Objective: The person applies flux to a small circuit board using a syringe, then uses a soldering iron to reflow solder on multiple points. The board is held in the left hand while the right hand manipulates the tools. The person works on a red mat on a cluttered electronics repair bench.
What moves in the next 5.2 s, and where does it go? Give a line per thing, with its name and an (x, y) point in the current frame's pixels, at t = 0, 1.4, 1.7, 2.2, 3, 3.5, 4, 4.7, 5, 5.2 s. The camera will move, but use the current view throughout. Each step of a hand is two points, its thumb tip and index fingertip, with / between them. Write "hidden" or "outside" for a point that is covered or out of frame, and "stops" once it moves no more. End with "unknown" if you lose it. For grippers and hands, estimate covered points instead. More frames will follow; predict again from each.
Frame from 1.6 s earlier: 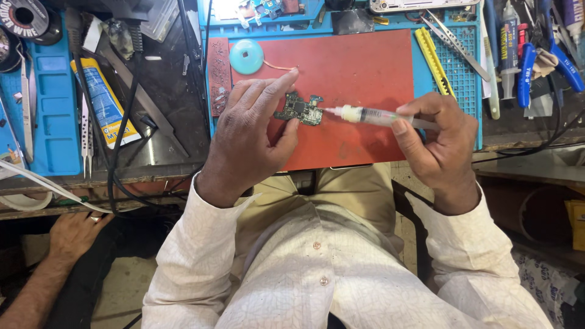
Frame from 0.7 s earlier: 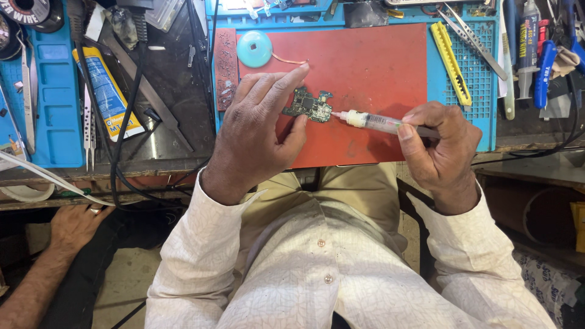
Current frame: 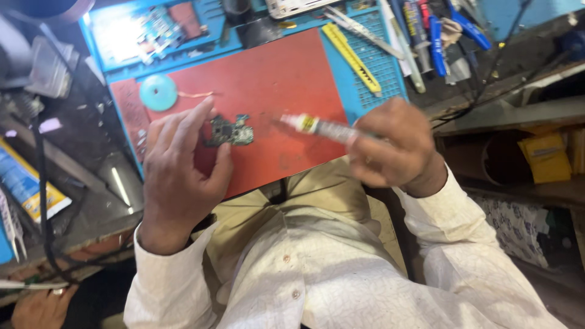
small green circuit board: (229, 132) (231, 128) (233, 124) (233, 124) (224, 133) (217, 137) (213, 138) stops
clear flux syringe: (331, 131) (424, 13) stops
black soldering iron: hidden hidden (375, 111) (346, 136) (329, 132) (318, 137) (314, 131) (313, 134) stops
left hand: (224, 147)/(210, 97) (229, 143)/(212, 93) (227, 139)/(212, 90) (228, 137)/(212, 89) (218, 146)/(200, 101) (212, 149)/(192, 110) (210, 150)/(191, 107) stops
right hand: (355, 140)/(361, 134) outside (380, 102)/(369, 94) (301, 130)/(302, 118) (285, 135)/(289, 119) (273, 136)/(273, 126) (269, 134)/(270, 123) (268, 138)/(268, 126) (265, 136)/(264, 121) (263, 138)/(263, 123)

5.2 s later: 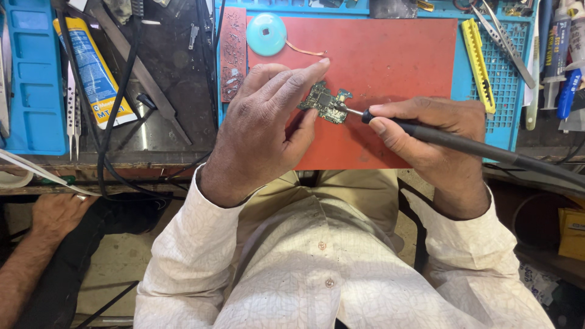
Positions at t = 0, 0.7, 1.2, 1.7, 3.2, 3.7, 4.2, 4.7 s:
black soldering iron: (430, 134) (425, 131) (427, 133) (432, 139) (421, 141) (424, 144) (424, 143) (420, 151)
right hand: (373, 120)/(378, 104) (370, 121)/(374, 102) (370, 122)/(374, 105) (377, 129)/(378, 114) (370, 136)/(370, 118) (375, 138)/(371, 120) (382, 142)/(372, 120) (383, 148)/(376, 125)

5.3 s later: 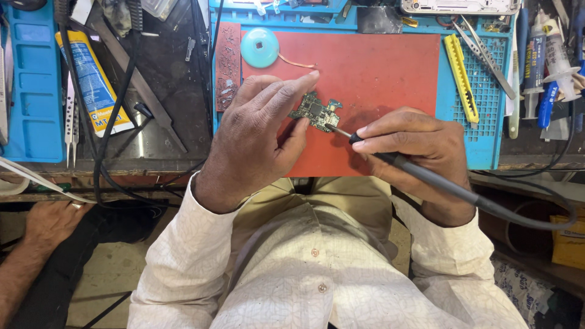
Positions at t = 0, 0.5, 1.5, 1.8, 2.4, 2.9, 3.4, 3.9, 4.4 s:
black soldering iron: (402, 163) (401, 159) (406, 164) (407, 163) (414, 165) (412, 169) (414, 166) stops
right hand: (362, 161)/(360, 142) (365, 158)/(360, 139) (370, 162)/(365, 144) (371, 161)/(367, 142) (380, 151)/(379, 130) (376, 159)/(371, 139) (379, 157)/(375, 139) (380, 158)/(375, 141) (380, 155)/(375, 136)

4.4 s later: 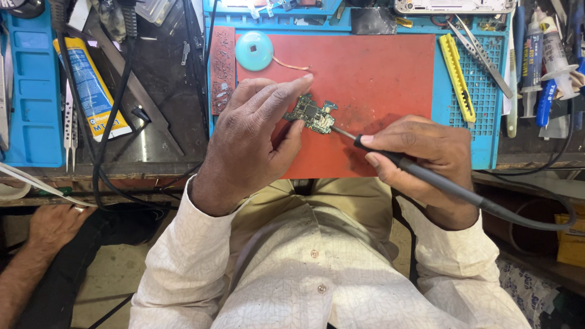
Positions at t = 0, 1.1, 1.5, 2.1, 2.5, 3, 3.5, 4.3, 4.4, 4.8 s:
black soldering iron: (406, 164) (404, 161) (402, 162) (402, 163) (400, 163) (399, 159) (404, 154) (399, 153) (396, 160) (396, 158)
right hand: (373, 156)/(367, 137) (370, 154)/(365, 134) (369, 155)/(364, 135) (367, 156)/(363, 134) (365, 156)/(361, 134) (365, 153)/(361, 131) (367, 154)/(363, 132) (364, 153)/(359, 131) (361, 155)/(356, 132) (358, 156)/(354, 134)

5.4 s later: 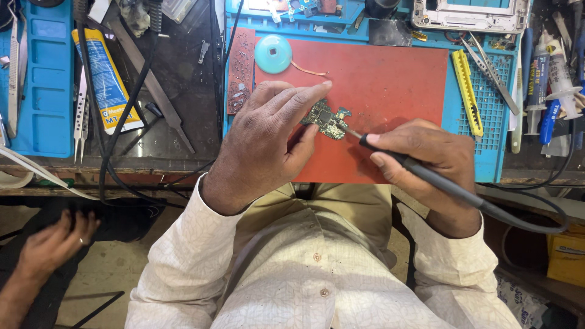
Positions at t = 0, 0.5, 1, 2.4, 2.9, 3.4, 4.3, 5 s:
black soldering iron: (409, 164) (407, 165) (407, 164) (409, 170) (410, 168) (410, 168) (417, 171) (410, 180)
right hand: (375, 163)/(370, 140) (372, 161)/(369, 136) (371, 160)/(369, 136) (375, 161)/(372, 139) (375, 162)/(374, 139) (376, 161)/(375, 137) (377, 158)/(379, 141) (375, 173)/(372, 157)

